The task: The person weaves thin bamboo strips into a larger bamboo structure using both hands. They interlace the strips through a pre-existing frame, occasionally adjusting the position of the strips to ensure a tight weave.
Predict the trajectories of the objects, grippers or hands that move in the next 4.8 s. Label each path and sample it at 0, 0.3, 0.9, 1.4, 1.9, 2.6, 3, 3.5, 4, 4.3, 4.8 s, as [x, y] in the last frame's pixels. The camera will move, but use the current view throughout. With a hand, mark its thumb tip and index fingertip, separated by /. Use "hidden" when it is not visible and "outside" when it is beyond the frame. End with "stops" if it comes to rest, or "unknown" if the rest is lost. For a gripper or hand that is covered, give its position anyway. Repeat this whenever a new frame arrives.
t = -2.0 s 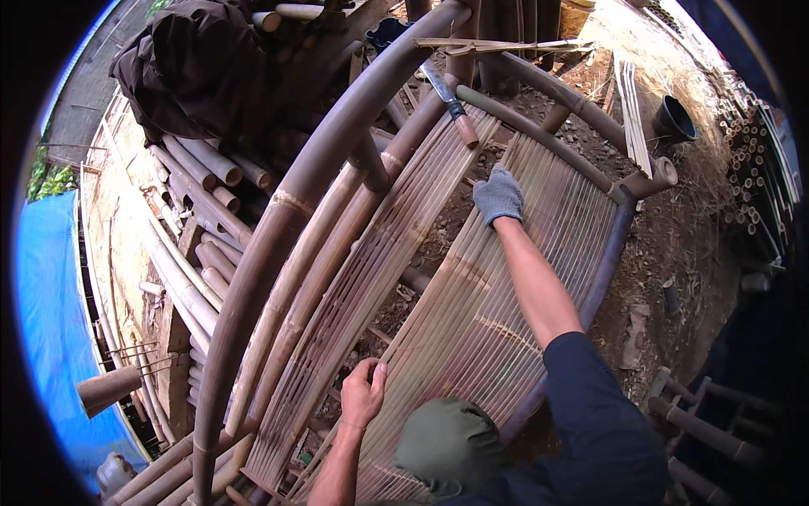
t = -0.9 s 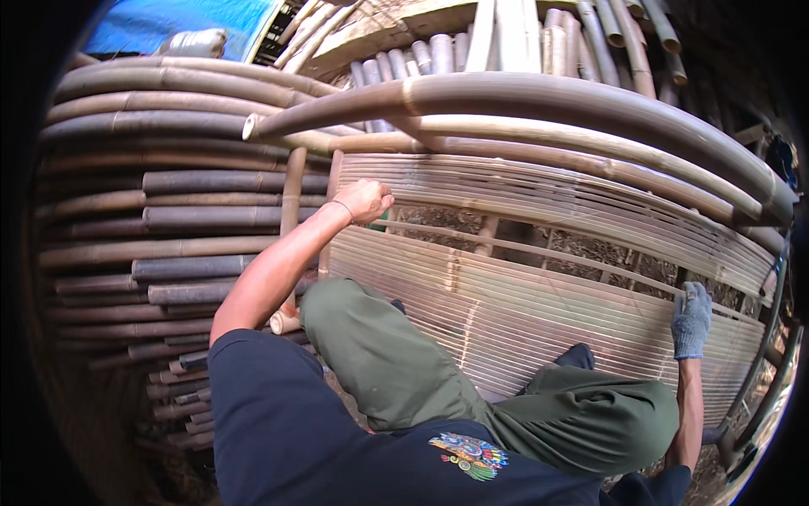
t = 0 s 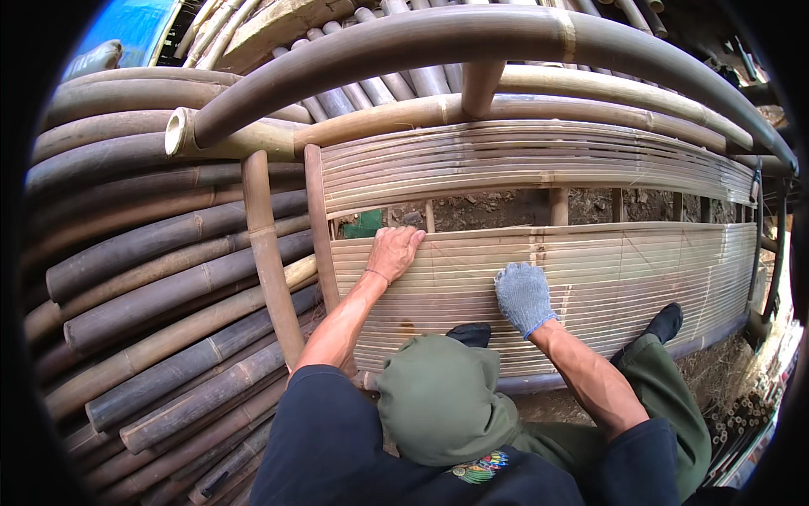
long thin bamboo slat: [607, 228] [616, 222] [611, 222] [625, 226] stops
thin brown binding strand: [461, 253] [454, 254] [461, 219] [497, 211] [431, 213] [528, 303] [490, 247] [453, 239] [429, 213] [429, 262] hidden
left hand: [422, 239]/[413, 238] [453, 263]/[414, 230] [419, 218]/[421, 236] [422, 221]/[424, 219] [427, 224]/[425, 223] [419, 229]/[421, 229] [428, 233]/[426, 238] [438, 227]/[437, 231] [431, 230]/[431, 244] [435, 228]/[430, 243] [444, 236]/[441, 219]
right hand: [500, 282]/[506, 284] [496, 285]/[504, 302] [504, 247]/[502, 171] [576, 201]/[582, 204] [446, 226]/[449, 221] [629, 373]/[632, 371] [555, 278]/[556, 261] [456, 252]/[467, 257] [493, 169]/[482, 213] [424, 304]/[419, 294] [544, 285]/[543, 275]

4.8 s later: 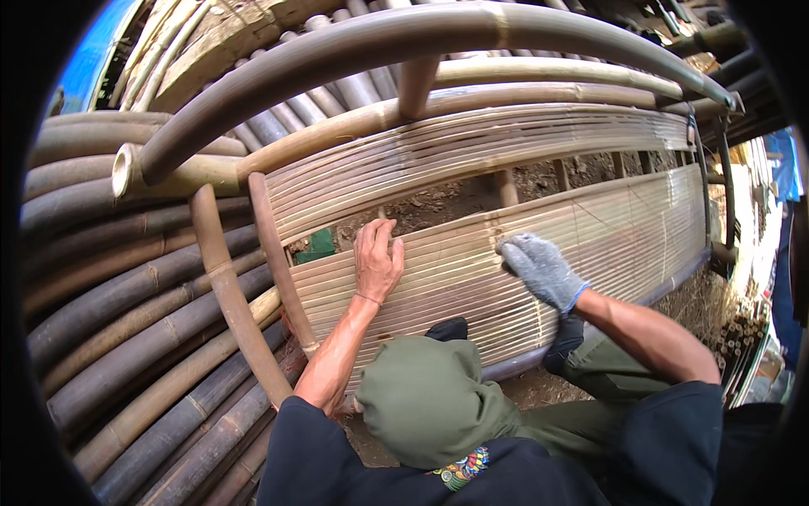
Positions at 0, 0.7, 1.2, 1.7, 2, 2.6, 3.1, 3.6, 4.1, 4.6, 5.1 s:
thin brown binding strand: hidden [577, 212] [599, 209] [532, 187] [561, 179] [606, 273] [562, 209] [616, 198] [555, 232] hidden hidden
thin brown binding strand: hidden hidden hidden hidden hidden hidden hidden hidden hidden [621, 244] [630, 189]
left hand: [399, 240]/[393, 223] [557, 213]/[562, 206] [560, 176]/[557, 171] [533, 194]/[523, 188] [553, 188]/[547, 191] [551, 196]/[540, 199] [547, 202]/[538, 208] [551, 201]/[543, 206] [544, 208]/[534, 212] [595, 203]/[603, 185] [618, 197]/[623, 191]
right hand: [508, 262]/[505, 254] [589, 220]/[590, 218] [639, 223]/[629, 231] [547, 187]/[541, 186] [575, 184]/[574, 166] [664, 350]/[666, 349] [567, 214]/[574, 213] [657, 138]/[652, 154] [599, 262]/[595, 254] [646, 310]/[645, 317] [635, 198]/[637, 190]

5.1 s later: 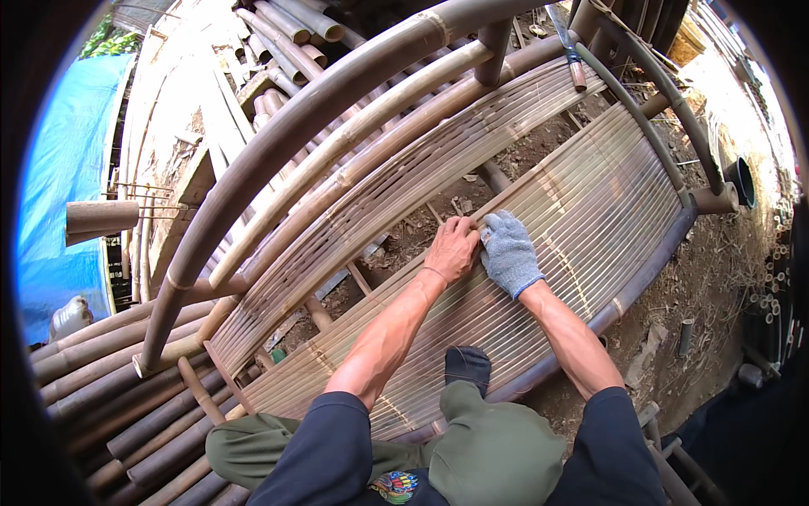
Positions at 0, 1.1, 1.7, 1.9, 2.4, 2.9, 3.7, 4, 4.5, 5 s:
thin brown binding strand: [480, 231] [481, 261] [452, 230] [443, 213] [510, 258] [480, 246] [448, 192] [457, 279] hidden hidden
left hand: [473, 247]/[477, 236] [474, 259]/[474, 239] [451, 239]/[450, 236] [431, 232]/[430, 237] [437, 230]/[436, 234] [443, 243]/[442, 247] [450, 245]/[448, 243] [451, 247]/[449, 244] [433, 244]/[423, 240] [467, 41]/[446, 6]
right hand: [486, 243]/[486, 229] [490, 274]/[491, 271] [459, 226]/[461, 226] [459, 198]/[459, 189] [604, 277]/[598, 275] [518, 265]/[525, 237] [504, 143]/[495, 179] [475, 293]/[480, 294] [538, 287]/[530, 292] [670, 331]/[678, 323]

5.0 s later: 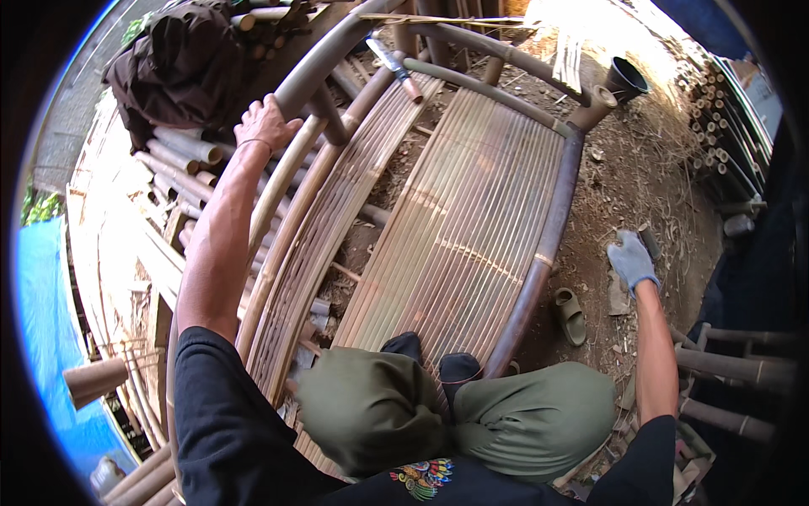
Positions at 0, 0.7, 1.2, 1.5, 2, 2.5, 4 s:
thin brown binding strand: [474, 171] [474, 171] [488, 89] [432, 142] [427, 129] [468, 146] [440, 142]
left hand: [293, 124]/[269, 103] [312, 121]/[302, 80] [433, 129]/[431, 123] [418, 175]/[415, 178] [421, 152]/[422, 158] [425, 140]/[424, 149] [432, 156]/[423, 162]
right hand: [608, 249]/[614, 237] [561, 183]/[567, 174] [537, 30]/[534, 27] [442, 100]/[444, 101] [432, 90]/[426, 89] [518, 138]/[517, 137] [447, 141]/[449, 133]

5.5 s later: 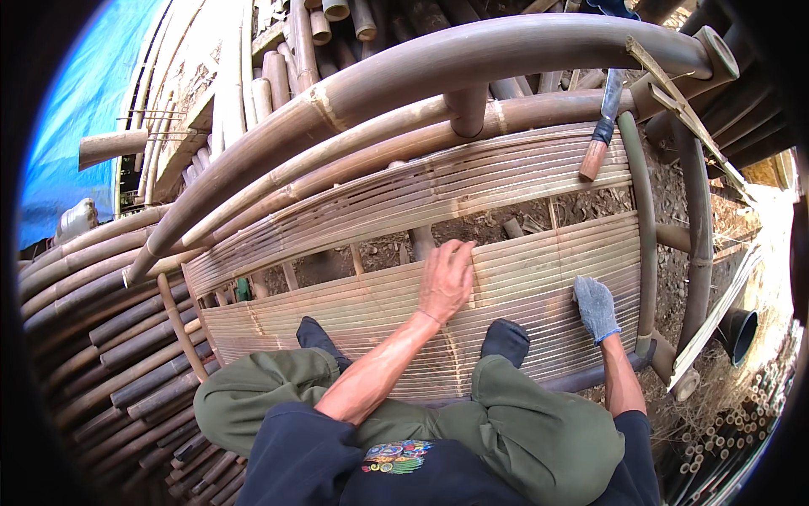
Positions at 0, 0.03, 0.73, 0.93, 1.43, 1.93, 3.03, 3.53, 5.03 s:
long thin bamboo slat: hidden hidden hidden hidden hidden [320, 242] [363, 261] [354, 269] [371, 265]
thin brown binding strand: [560, 259] [560, 259] [560, 259] [560, 259] [560, 259] hidden hidden [566, 255] [547, 213]
left hand: [469, 265]/[471, 245] [460, 267]/[463, 248] [478, 251]/[465, 244] [472, 262]/[464, 257] [478, 193]/[473, 205] [367, 239]/[374, 235] [504, 226]/[502, 222] [548, 231]/[535, 228] [534, 215]/[530, 218]
right hand: [578, 290]/[577, 289] [577, 288]/[576, 290] [616, 343]/[612, 340] [596, 424]/[595, 423] [589, 326]/[605, 310] [603, 180]/[606, 187] [591, 228]/[601, 223] [565, 275]/[571, 283] [551, 217]/[550, 216]

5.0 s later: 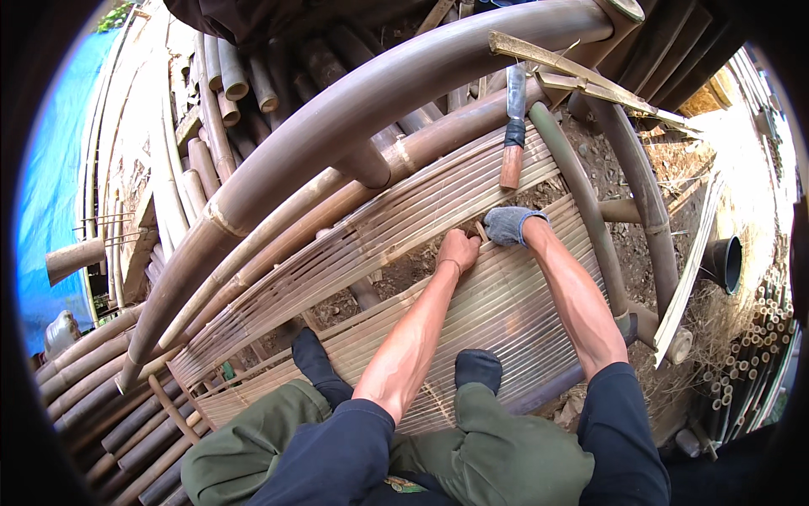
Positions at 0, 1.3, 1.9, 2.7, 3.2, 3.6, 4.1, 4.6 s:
thin brown binding strand: [482, 235] [569, 325] [533, 313] [488, 246] [494, 250] [488, 248] [504, 232] [493, 269]
left hand: [475, 237]/[473, 240] [457, 233]/[458, 243] [459, 232]/[467, 233] [470, 245]/[468, 252] [478, 254]/[479, 262] [479, 253]/[477, 261] [485, 249]/[477, 255] [487, 252]/[480, 258]
right hand: [492, 233]/[492, 232] [631, 384]/[624, 389] [599, 387]/[596, 390] [502, 257]/[510, 255] [509, 259]/[515, 259] [499, 251]/[505, 253] [530, 205]/[517, 214] [494, 307]/[487, 296]

